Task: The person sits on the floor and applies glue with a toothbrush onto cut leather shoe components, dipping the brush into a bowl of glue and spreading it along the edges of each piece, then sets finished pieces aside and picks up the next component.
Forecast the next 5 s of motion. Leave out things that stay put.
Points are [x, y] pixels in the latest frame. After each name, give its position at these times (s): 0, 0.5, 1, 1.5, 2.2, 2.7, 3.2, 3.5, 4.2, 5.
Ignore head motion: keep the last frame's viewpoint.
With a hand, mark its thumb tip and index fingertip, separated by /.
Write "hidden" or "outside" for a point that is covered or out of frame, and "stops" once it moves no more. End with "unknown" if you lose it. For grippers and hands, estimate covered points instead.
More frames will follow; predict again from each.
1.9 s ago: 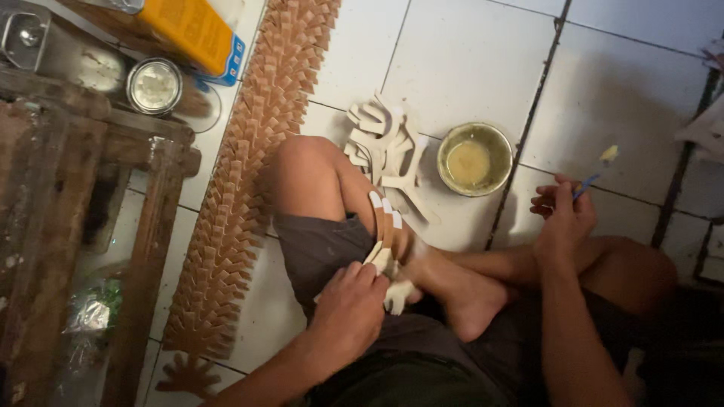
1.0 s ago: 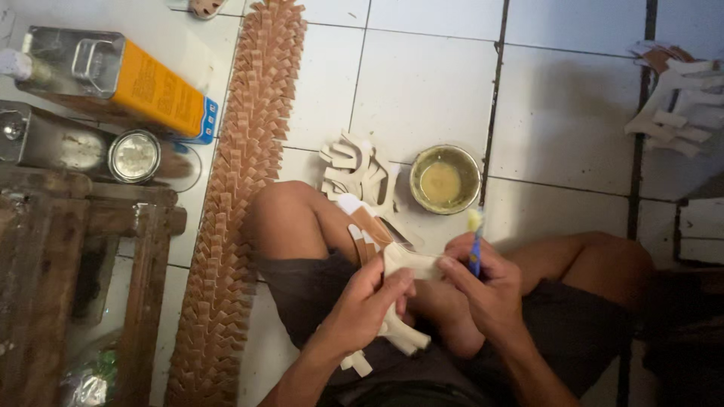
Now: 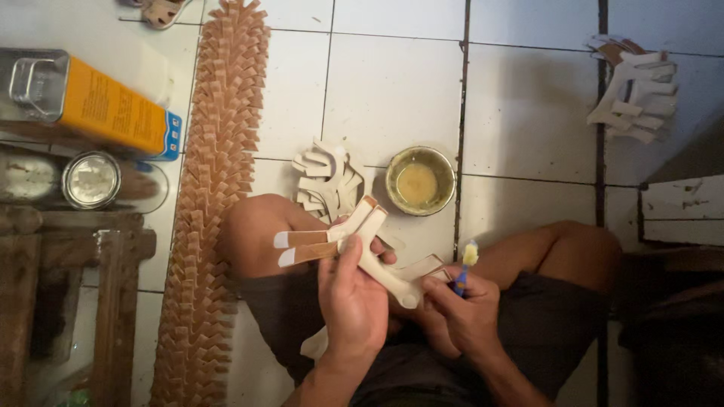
blue toothbrush: [464, 274] [463, 269] [483, 248] [476, 263] [450, 225] [443, 188] [519, 252] [463, 243] [465, 253] [463, 256]
cream and brown leather sandal pieces: [368, 258] [366, 260] [358, 274] [360, 274] [366, 263] [334, 266] [399, 283] [401, 290] [402, 296] [401, 285]
left hand: [352, 242]/[353, 220] [412, 292]/[413, 280] [409, 294]/[409, 273] [411, 297]/[411, 277] [349, 248]/[359, 231] [325, 241]/[335, 240] [412, 266]/[415, 240] [415, 270]/[416, 244] [413, 274]/[411, 244] [417, 261]/[408, 218]
right hand: [429, 283]/[428, 288] [428, 280]/[425, 278] [454, 270]/[440, 272] [431, 285]/[438, 273] [446, 241]/[432, 237] [458, 204]/[457, 198] [532, 271]/[532, 258] [480, 265]/[480, 241] [490, 276]/[489, 253] [484, 278]/[479, 257]

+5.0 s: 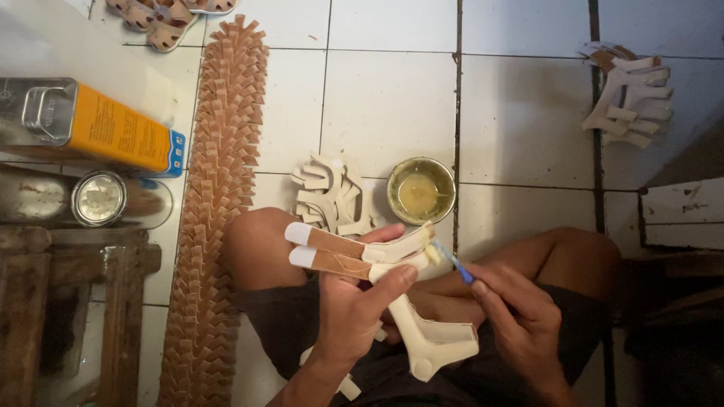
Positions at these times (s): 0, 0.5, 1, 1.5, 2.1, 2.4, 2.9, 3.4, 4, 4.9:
blue toothbrush: [457, 266] [463, 272] [490, 278] [429, 197] [573, 229] [461, 260] [485, 252] [478, 240] [477, 275] [491, 266]
cream and brown leather sandal pieces: [394, 296] [399, 296] [390, 267] [316, 257] [352, 254] [366, 260] [364, 262] [363, 265] [350, 262] [356, 256]
left hand: [408, 272]/[400, 229] [412, 269]/[402, 225] [407, 254]/[398, 221] [354, 270]/[358, 249] [395, 277]/[397, 252] [414, 286]/[416, 261] [411, 291]/[413, 263] [411, 293]/[415, 262] [400, 281]/[405, 252] [402, 278]/[403, 248]
right hand: [478, 288]/[472, 267] [489, 286]/[487, 261] [457, 301]/[457, 304] [437, 205]/[433, 196] [583, 251]/[580, 240] [482, 280]/[480, 256] [501, 270]/[497, 244] [499, 269]/[495, 246] [490, 287]/[486, 266] [509, 290]/[506, 269]

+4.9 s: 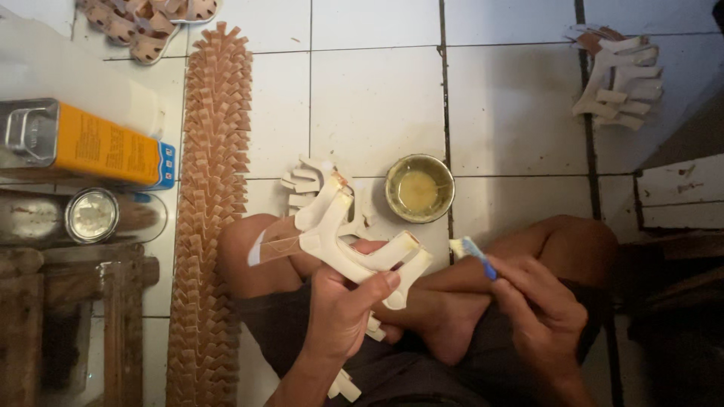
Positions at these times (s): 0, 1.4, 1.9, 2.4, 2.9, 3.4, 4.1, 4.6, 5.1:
blue toothbrush: [482, 260] [472, 238] [461, 261] [545, 255] [558, 233] [544, 230] [599, 225] [579, 230] [566, 232]
cream and brown leather sandal pieces: [345, 259] [342, 262] [365, 260] [423, 223] [468, 209] [465, 203] [553, 109] [589, 94] [588, 100]
left hand: [392, 278]/[392, 248] [392, 278]/[390, 250] [417, 279]/[417, 259] [467, 238]/[459, 220] [502, 210]/[508, 202] [479, 203]/[484, 191] [557, 111]/[550, 111] [586, 101]/[569, 107] [582, 104]/[566, 106]
right hand: [501, 284]/[496, 263] [496, 261]/[493, 241] [487, 280]/[486, 254] [521, 266]/[506, 253] [521, 229]/[514, 233] [513, 230]/[506, 233] [586, 232]/[584, 216] [572, 236]/[560, 225] [560, 230]/[550, 221]

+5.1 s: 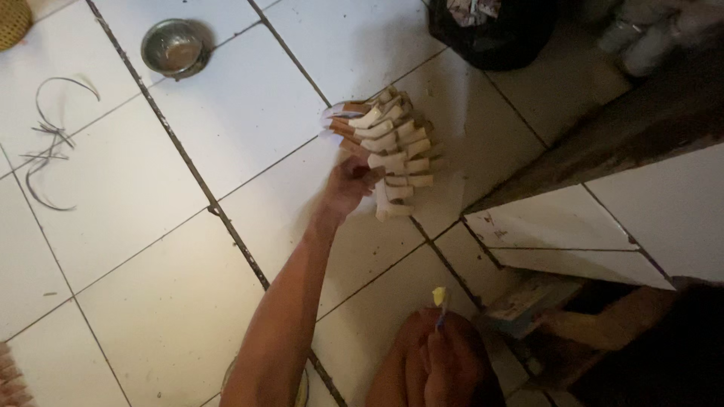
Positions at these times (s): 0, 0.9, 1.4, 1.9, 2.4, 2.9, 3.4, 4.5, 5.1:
blue toothbrush: [441, 317] [439, 302] [441, 282] [388, 314] [382, 319] outside outside outside outside
left hand: [381, 170]/[371, 176] [352, 224]/[342, 211] outside outside outside outside outside outside outside
right hand: [434, 322]/[423, 310] [440, 320]/[432, 312] [445, 308]/[432, 306] [397, 333]/[387, 329] [394, 338]/[386, 336] outside outside outside outside

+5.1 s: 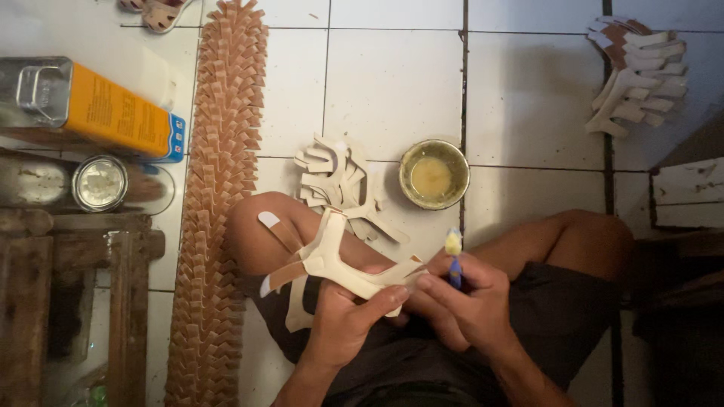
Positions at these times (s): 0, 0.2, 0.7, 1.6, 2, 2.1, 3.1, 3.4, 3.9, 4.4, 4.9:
blue toothbrush: [455, 265] [456, 271] [471, 256] [445, 178] [624, 177] [606, 211] [467, 230] [485, 248] [485, 237] [540, 222] [490, 259]
cream and brown leather sandal pieces: [348, 275] [350, 277] [381, 265] [353, 268] [351, 265] [395, 275] [410, 290] [404, 277] [403, 276] [397, 268] [390, 256]
left hand: [400, 292]/[407, 272] [403, 293]/[410, 273] [384, 274]/[395, 256] [342, 253]/[343, 230] [351, 248]/[350, 225] [393, 256]/[394, 226] [416, 270]/[423, 239] [405, 255]/[408, 217] [409, 255]/[413, 218] [399, 245]/[395, 203] [432, 280]/[435, 254]
right hand: [423, 281]/[427, 279] [418, 288]/[425, 281] [434, 274]/[433, 275] [463, 191]/[454, 179] [628, 203]/[627, 187] [614, 233]/[613, 217] [493, 253]/[488, 228] [507, 267]/[502, 244] [504, 262]/[499, 236] [531, 254]/[529, 233] [460, 273]/[462, 247]

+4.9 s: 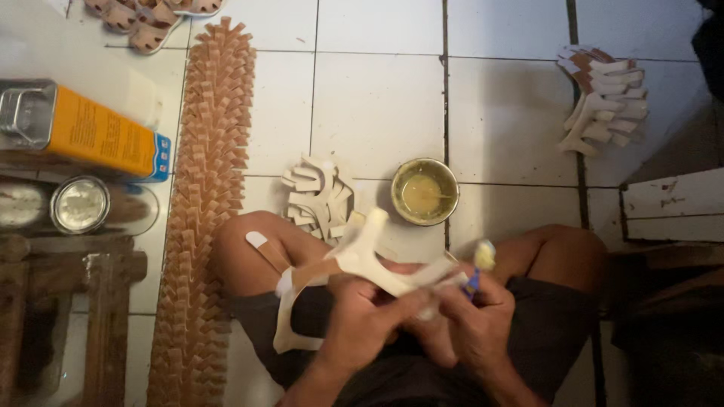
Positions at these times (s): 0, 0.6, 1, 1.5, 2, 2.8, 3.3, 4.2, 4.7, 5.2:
blue toothbrush: [476, 275] [465, 267] [516, 232] [591, 230] [441, 199] [461, 255] [484, 261] [472, 272] [569, 231] [582, 219]
cream and brown leather sandal pieces: [379, 275] [356, 263] [342, 261] [309, 257] [295, 262] [354, 258] [342, 262] [345, 262] [346, 244] [472, 152]
left hand: [421, 298]/[423, 272] [395, 289]/[402, 262] [384, 281]/[392, 254] [354, 268]/[355, 251] [335, 268]/[341, 248] [400, 281]/[404, 255] [387, 281]/[388, 250] [396, 278]/[398, 251] [395, 258]/[393, 237] [488, 184]/[479, 164]
right hand: [447, 290]/[449, 263] [479, 282]/[473, 259] [520, 255]/[511, 236] [566, 234]/[556, 212] [459, 216]/[455, 207] [481, 275]/[474, 252] [496, 282]/[493, 261] [483, 295]/[478, 273] [575, 248]/[568, 234] [584, 236]/[583, 227]

